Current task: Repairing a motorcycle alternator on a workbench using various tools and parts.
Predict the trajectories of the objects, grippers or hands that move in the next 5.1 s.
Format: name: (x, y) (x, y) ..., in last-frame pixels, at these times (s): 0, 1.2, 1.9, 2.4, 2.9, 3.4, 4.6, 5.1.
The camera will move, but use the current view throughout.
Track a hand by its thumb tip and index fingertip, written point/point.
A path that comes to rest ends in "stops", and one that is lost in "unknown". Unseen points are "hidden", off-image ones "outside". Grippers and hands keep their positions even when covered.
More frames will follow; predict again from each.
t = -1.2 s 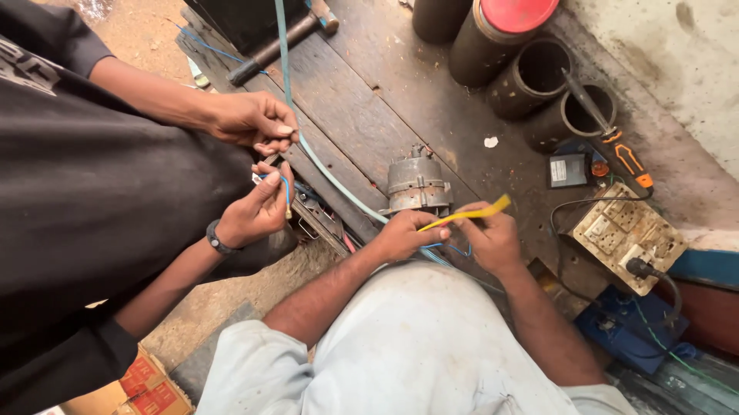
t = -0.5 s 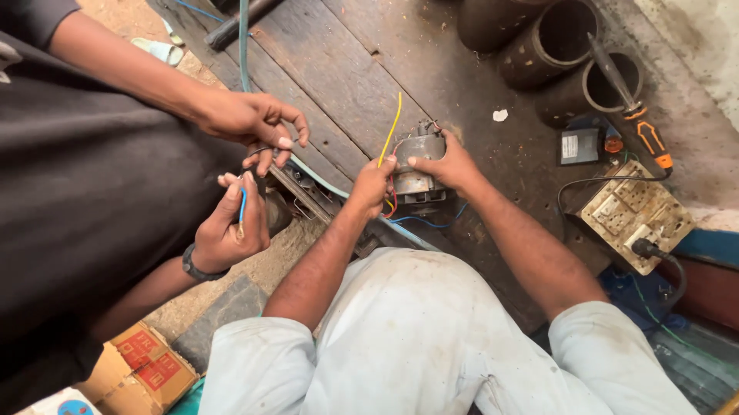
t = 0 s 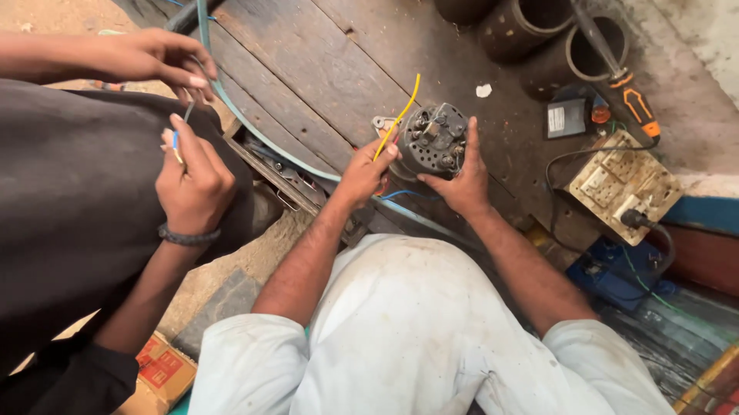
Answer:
yellow, red and blue wire bundle: (396, 122) (418, 151) (369, 169) (382, 175) (393, 222) (390, 191) (406, 179) (425, 182)
white bulb holder with black and blue leads: (227, 169) (227, 169) (227, 169) (227, 169) (354, 199) hidden (353, 188) (361, 192)
left hand: (393, 148)/(401, 147) (409, 169)/(409, 174) (374, 195)/(379, 182) (349, 196)/(382, 193) (357, 226)/(384, 229) (390, 223)/(390, 219) (408, 202)/(410, 204) (419, 209)/(421, 208)
right hand: (419, 178)/(477, 118) (489, 182)/(503, 154) (417, 180)/(386, 171) (407, 202)/(402, 176) (429, 176)/(427, 171) (420, 201)/(416, 195) (414, 206)/(416, 203) (425, 215)/(429, 213)

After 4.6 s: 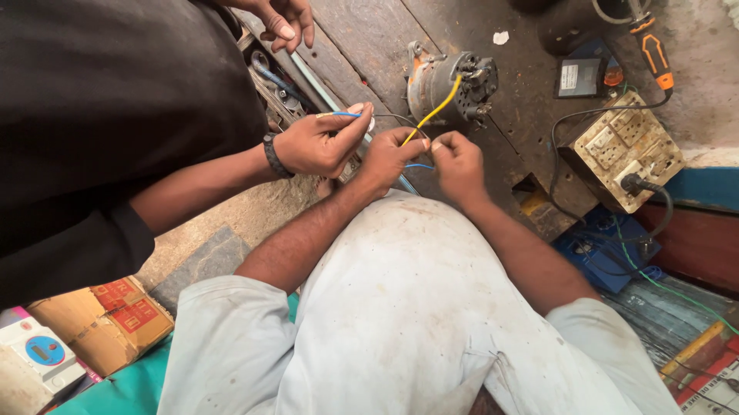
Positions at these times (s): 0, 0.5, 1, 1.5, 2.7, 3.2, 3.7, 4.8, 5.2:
yellow, red and blue wire bundle: (430, 116) (449, 121) (460, 122) (473, 80) (493, 101) (489, 104) (483, 103) (505, 131) (514, 134)
white bulb holder with black and blue leads: (369, 123) (380, 129) (384, 124) (393, 105) (413, 101) (410, 105) (413, 102) (417, 96) (421, 105)
left hand: (427, 142)/(428, 147) (437, 151)/(439, 152) (442, 151)/(444, 150) (461, 105)/(464, 101) (475, 116)/(473, 114) (474, 121)/(472, 118) (468, 124)/(467, 118) (480, 126)/(489, 110) (485, 137)/(495, 116)
right hand: (434, 146)/(436, 143) (445, 154)/(450, 153) (459, 152)/(459, 151) (485, 114)/(489, 117) (482, 125)/(491, 114) (489, 125)/(487, 111) (487, 124)/(490, 114) (495, 120)/(500, 111) (496, 121)/(500, 115)

